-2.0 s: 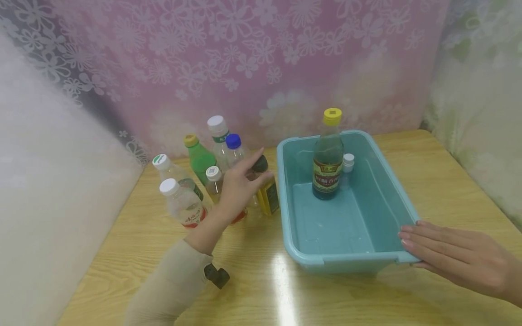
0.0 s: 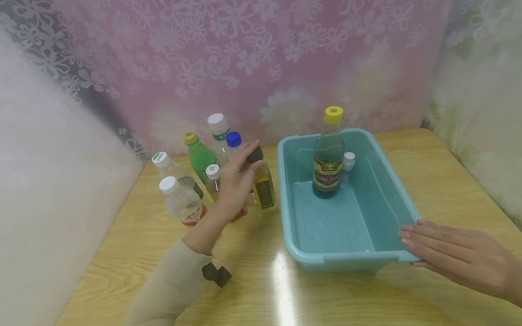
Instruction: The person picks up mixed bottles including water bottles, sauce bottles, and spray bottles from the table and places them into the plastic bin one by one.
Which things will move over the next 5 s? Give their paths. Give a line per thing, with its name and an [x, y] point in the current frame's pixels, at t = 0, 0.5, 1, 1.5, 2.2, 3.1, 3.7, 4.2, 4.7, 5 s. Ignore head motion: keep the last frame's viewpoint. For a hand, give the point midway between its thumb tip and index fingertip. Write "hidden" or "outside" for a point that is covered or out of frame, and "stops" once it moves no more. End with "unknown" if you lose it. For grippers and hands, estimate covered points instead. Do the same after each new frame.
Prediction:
yellow oil bottle with black cap: [262, 183] [259, 170] [259, 155] [259, 142] [287, 143] [295, 150] [296, 161] [300, 166] stops
left hand: [267, 152] [261, 136] [261, 125] [256, 110] [290, 109] [306, 121] [306, 133] [311, 136] stops

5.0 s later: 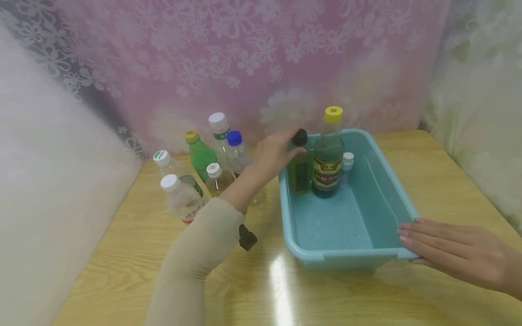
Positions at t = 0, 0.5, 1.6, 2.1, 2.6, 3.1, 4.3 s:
clear water bottle with red and white label: [187, 204] [187, 204] [187, 204] [187, 204] [187, 204] [187, 204] [204, 212]
left hand: [310, 137] [304, 138] [263, 156] [216, 159] [185, 164] [178, 171] [194, 184]

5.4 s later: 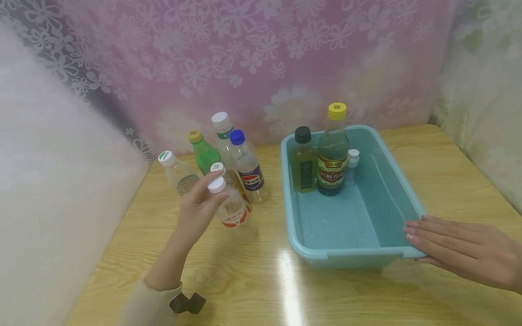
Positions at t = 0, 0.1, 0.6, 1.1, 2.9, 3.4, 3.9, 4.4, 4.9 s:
clear water bottle with red and white label: [233, 211] [236, 211] [251, 209] [254, 203] hidden hidden hidden [375, 145] [370, 155]
left hand: [231, 185] [235, 185] [253, 183] [259, 175] unknown

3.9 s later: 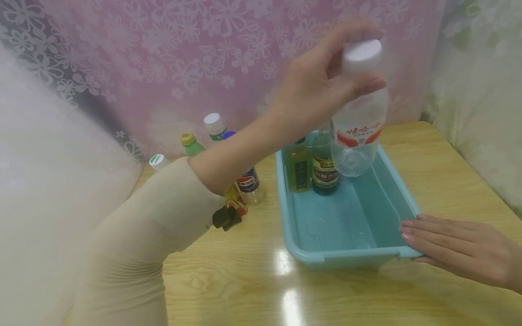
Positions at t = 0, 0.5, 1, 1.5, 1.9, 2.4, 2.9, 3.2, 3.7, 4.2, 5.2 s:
clear water bottle with red and white label: hidden [368, 147] [364, 157] [359, 171] [360, 176] stops

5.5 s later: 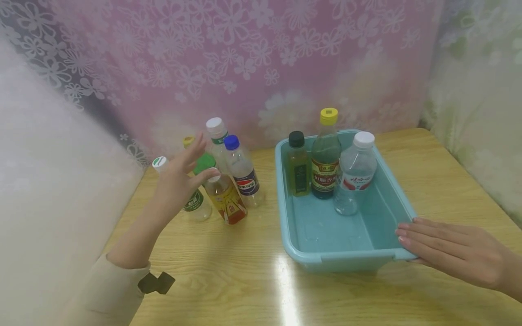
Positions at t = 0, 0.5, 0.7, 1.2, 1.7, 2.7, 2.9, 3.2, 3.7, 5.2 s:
iced tea bottle with yellow label and white cap: [227, 198] [227, 198] [227, 198] [227, 199] [229, 204] [233, 208] [235, 209] [236, 208] [242, 204] hidden
light blue plastic bin: [343, 200] [342, 200] [342, 200] [342, 200] [342, 200] [340, 197] [339, 195] [336, 192] stops
left hand: [218, 153] [222, 161] [223, 162] [228, 171] [230, 178] [235, 184] [236, 184] [238, 183] [243, 183] [233, 135]

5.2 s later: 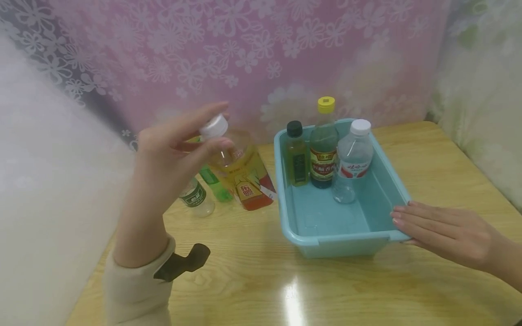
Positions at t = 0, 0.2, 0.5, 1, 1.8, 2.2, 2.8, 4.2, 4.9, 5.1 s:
iced tea bottle with yellow label and white cap: [241, 168] [258, 168] [288, 163] [339, 163] [363, 169] [367, 183] [357, 200] stops
left hand: [234, 130] [255, 129] [298, 125] [354, 122] [387, 144] [393, 159] [380, 180] [369, 161] [313, 139] [298, 132]

